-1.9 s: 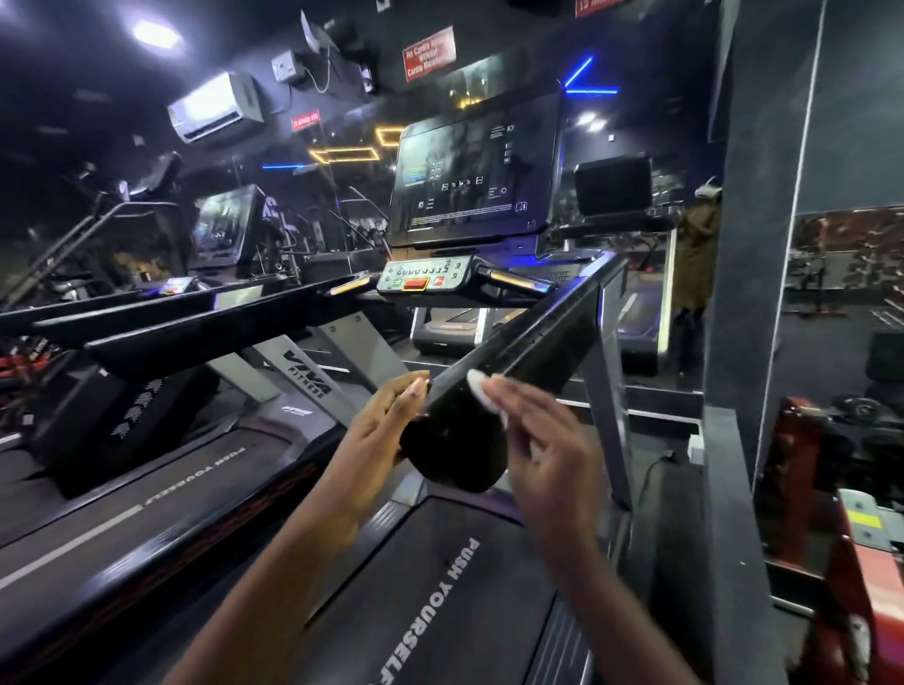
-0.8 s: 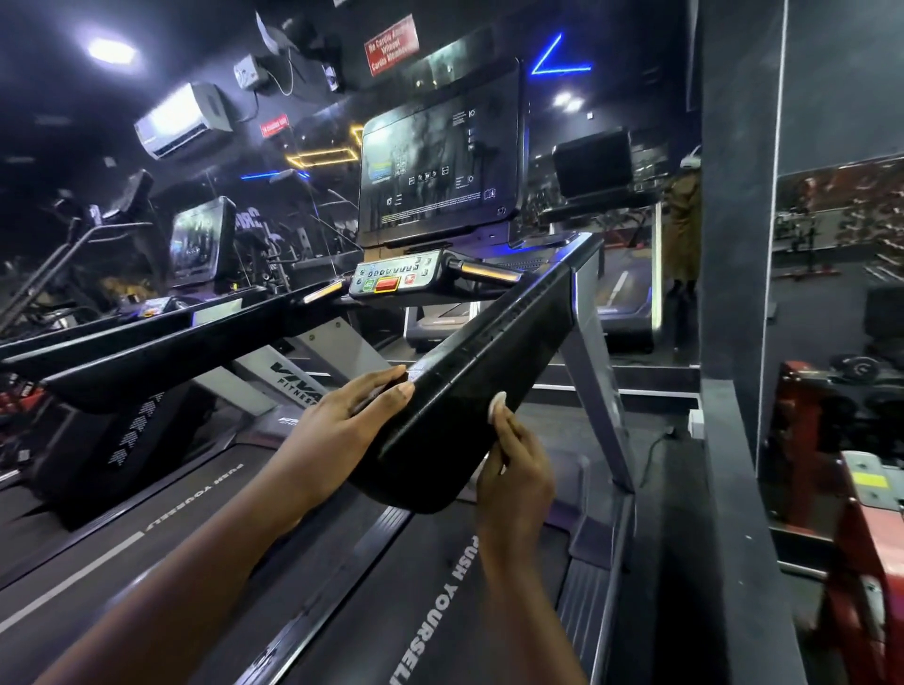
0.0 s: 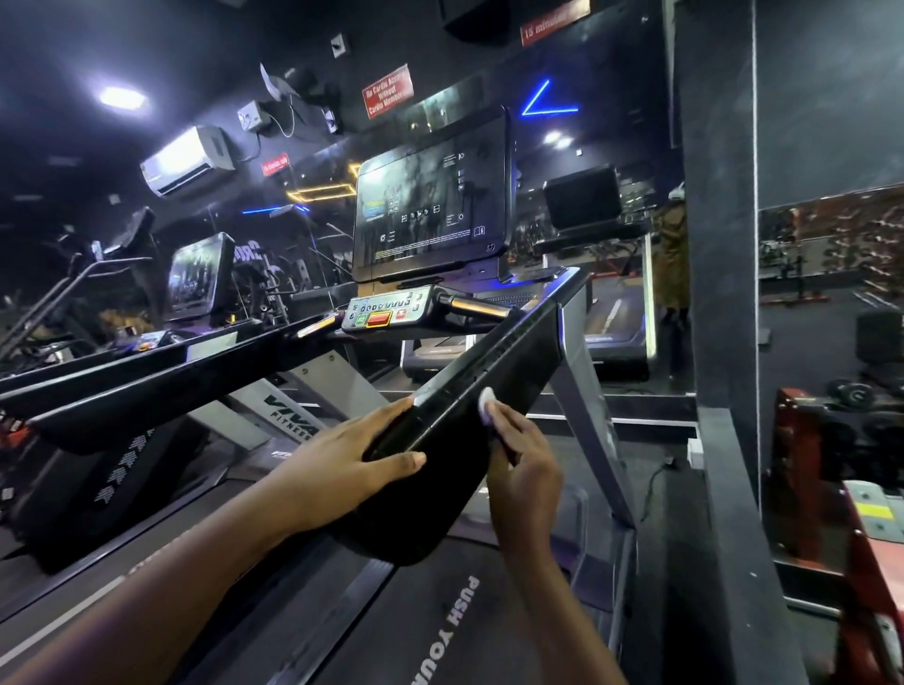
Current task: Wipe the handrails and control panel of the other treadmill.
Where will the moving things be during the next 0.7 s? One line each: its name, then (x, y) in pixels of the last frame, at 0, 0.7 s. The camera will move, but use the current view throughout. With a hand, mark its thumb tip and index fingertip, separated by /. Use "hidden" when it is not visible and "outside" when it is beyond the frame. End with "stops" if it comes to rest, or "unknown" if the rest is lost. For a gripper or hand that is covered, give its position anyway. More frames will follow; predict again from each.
small white wipe: (486, 403) (470, 356)
right hand: (483, 433)/(482, 399) (494, 374)/(475, 351)

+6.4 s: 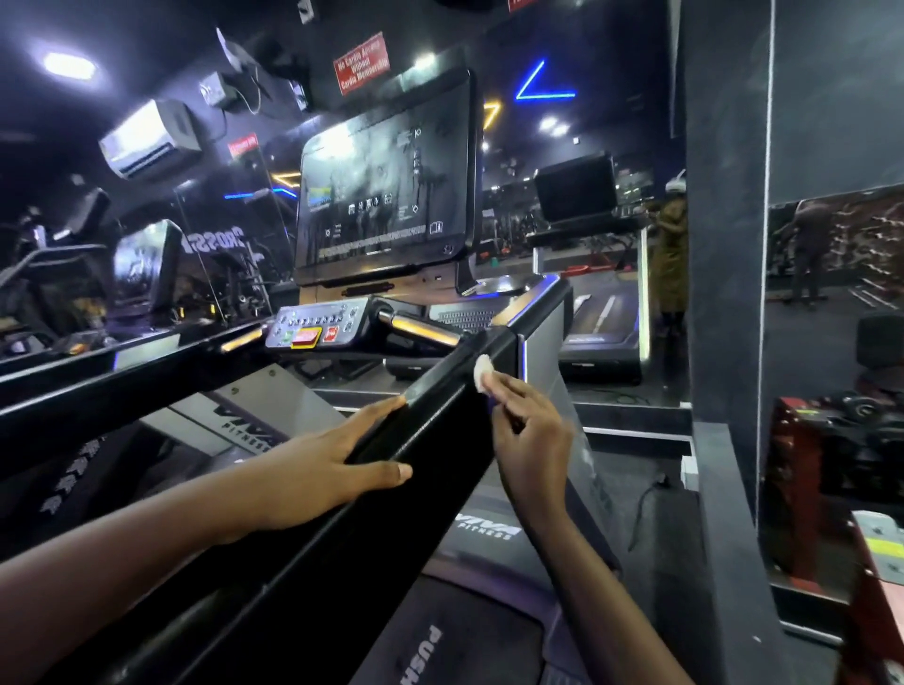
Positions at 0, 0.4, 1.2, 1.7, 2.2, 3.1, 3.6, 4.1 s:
small white wipe: (483, 371) (455, 347) (481, 326) (512, 411) (517, 370) (475, 363) (451, 347) (394, 384)
left hand: (415, 472)/(423, 390) (447, 419)/(433, 361) (449, 414)/(436, 361) (447, 415)/(434, 360) (446, 413)/(432, 361) (446, 413)/(431, 363) (391, 470)/(378, 383) (359, 493)/(354, 418)
right hand: (487, 402)/(474, 373) (481, 347)/(456, 343) (505, 330)/(484, 324) (519, 442)/(514, 415) (527, 401)/(517, 372) (490, 399)/(476, 367) (471, 348)/(441, 345) (436, 394)/(392, 383)

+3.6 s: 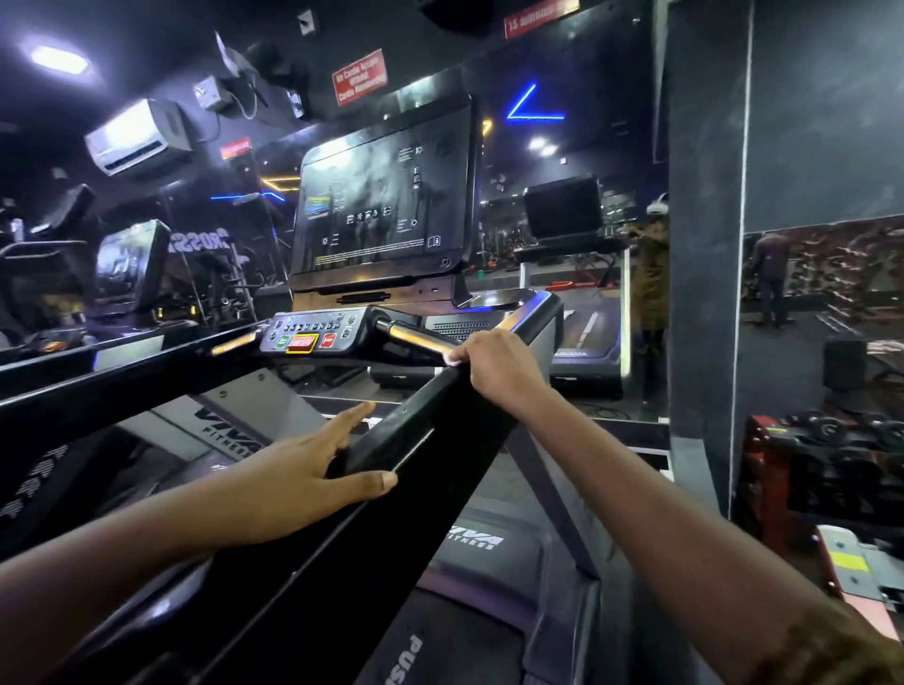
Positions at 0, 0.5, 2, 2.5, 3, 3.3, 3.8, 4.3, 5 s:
small white wipe: (452, 357) (402, 390) (168, 599) (325, 518) (293, 570) (195, 647) outside outside outside
left hand: (409, 470)/(388, 389) (374, 492)/(364, 422) outside/(213, 606) outside/(205, 590) outside/(138, 643) outside/(138, 635) outside/(115, 670) outside outside
right hand: (472, 358)/(442, 355) (442, 401)/(400, 389) (217, 622)/(160, 581) (353, 574)/(323, 512) (328, 646)/(298, 566) outside/(202, 635) outside/(304, 676) outside outside

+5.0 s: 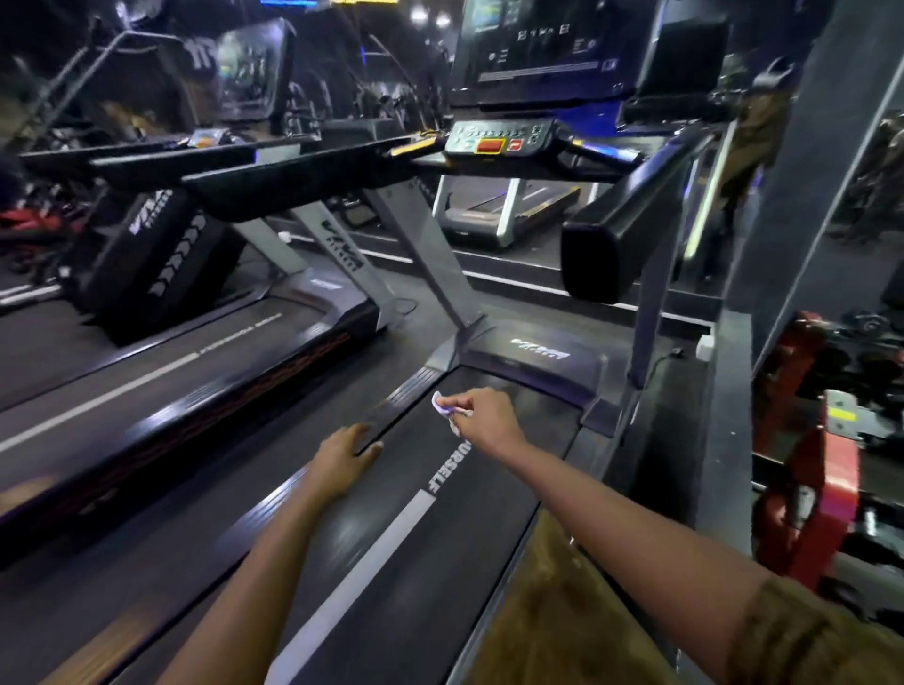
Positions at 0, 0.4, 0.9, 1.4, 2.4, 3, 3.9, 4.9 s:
small white wipe: (442, 404) (378, 411) (357, 320) (423, 180) (484, 48) outside outside (476, 20)
left hand: (377, 448)/(367, 433) (326, 452)/(322, 439) (325, 337)/(319, 335) (372, 207)/(373, 201) (450, 68)/(443, 68) (468, 8)/(465, 0) (458, 4)/(469, 1) (463, 10)/(468, 2)
right hand: (446, 412)/(434, 401) (385, 411)/(377, 407) (367, 320)/(359, 323) (431, 182)/(424, 178) (489, 52)/(484, 47) outside outside (483, 26)/(474, 19)

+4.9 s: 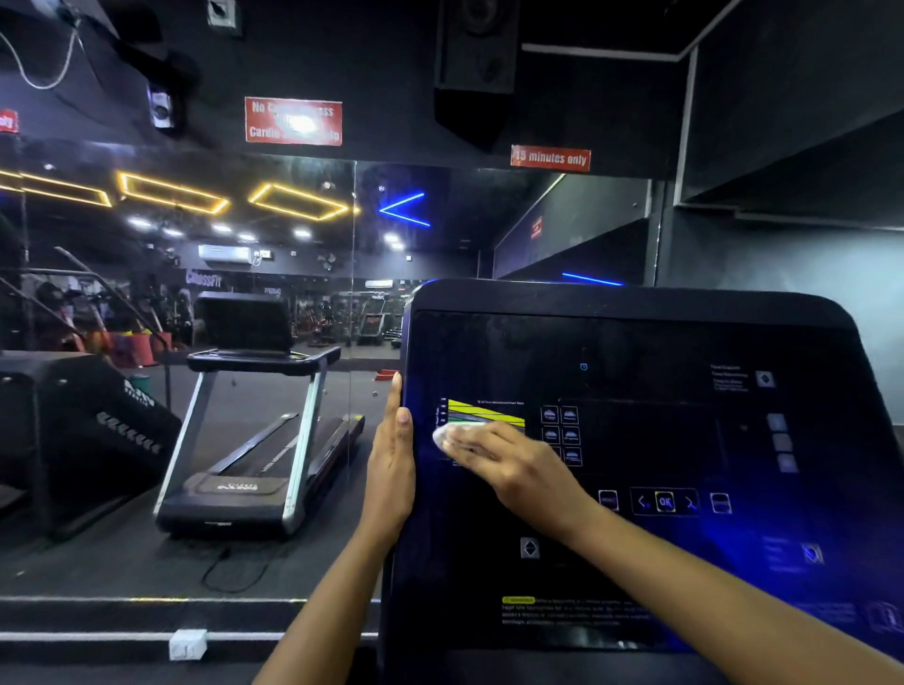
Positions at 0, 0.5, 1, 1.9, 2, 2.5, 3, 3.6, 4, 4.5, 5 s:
small white wipe: (445, 435) (478, 378) (455, 366) (459, 450) (456, 518) (429, 538) outside (578, 658) outside outside (630, 573)
left hand: (404, 409)/(401, 376) (403, 407)/(398, 373) (404, 445)/(401, 408) (401, 489)/(393, 448) (402, 491)/(391, 448) (406, 489)/(393, 452) (415, 527)/(388, 478) (408, 544)/(387, 497) (435, 575)/(394, 509) (534, 651)/(528, 577) (520, 605)/(507, 533)
right hand: (470, 455)/(439, 433) (506, 406)/(471, 385) (483, 386)/(456, 363) (484, 480)/(456, 460) (480, 532)/(448, 516) (444, 576)/(418, 554) outside outside/(570, 654) outside outside (667, 600)/(633, 553)

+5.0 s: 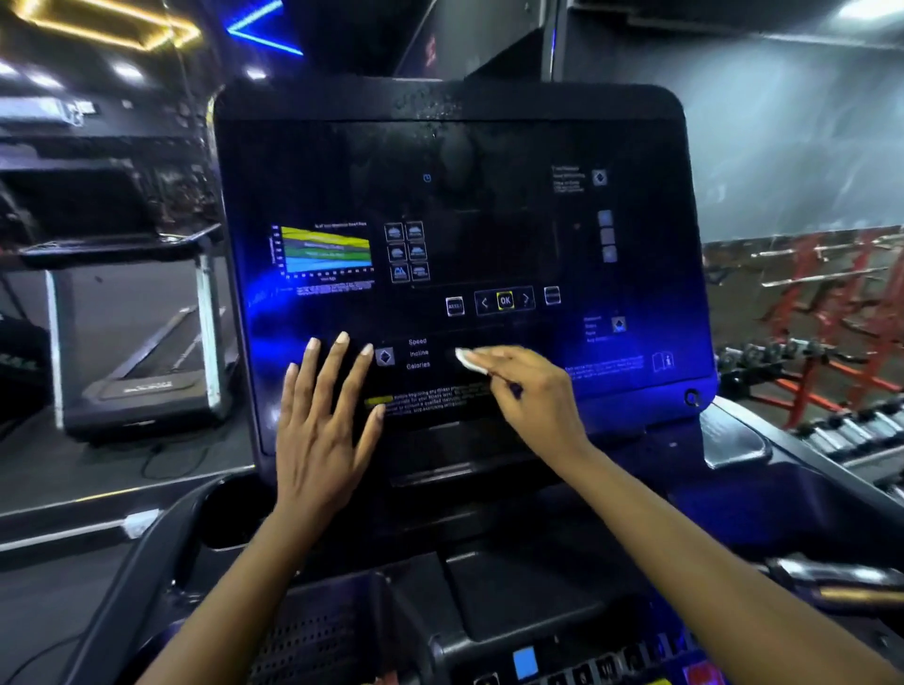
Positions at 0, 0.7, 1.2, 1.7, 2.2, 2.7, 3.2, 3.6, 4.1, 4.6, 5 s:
small white wipe: (470, 359) (371, 247) (359, 94) (353, 192) (508, 89) (442, 198) (419, 140) (419, 342) (387, 315) (340, 196) (377, 415)
left hand: (376, 400)/(359, 345) (342, 317)/(311, 273) (343, 316)/(313, 270) (342, 317)/(312, 274) (342, 317)/(311, 272) (342, 318)/(312, 273) (341, 316)/(311, 273) (342, 318)/(310, 274) (342, 318)/(311, 273) (332, 361)/(306, 312) (329, 362)/(303, 315)
right hand: (500, 373)/(471, 342) (399, 269)/(368, 254) (378, 105)/(360, 99) (378, 184)/(350, 173) (524, 125)/(508, 93) (480, 226)/(442, 208) (454, 158)/(418, 144) (445, 340)/(418, 330) (419, 329)/(390, 319) (373, 219)/(342, 198) (405, 421)/(374, 414)

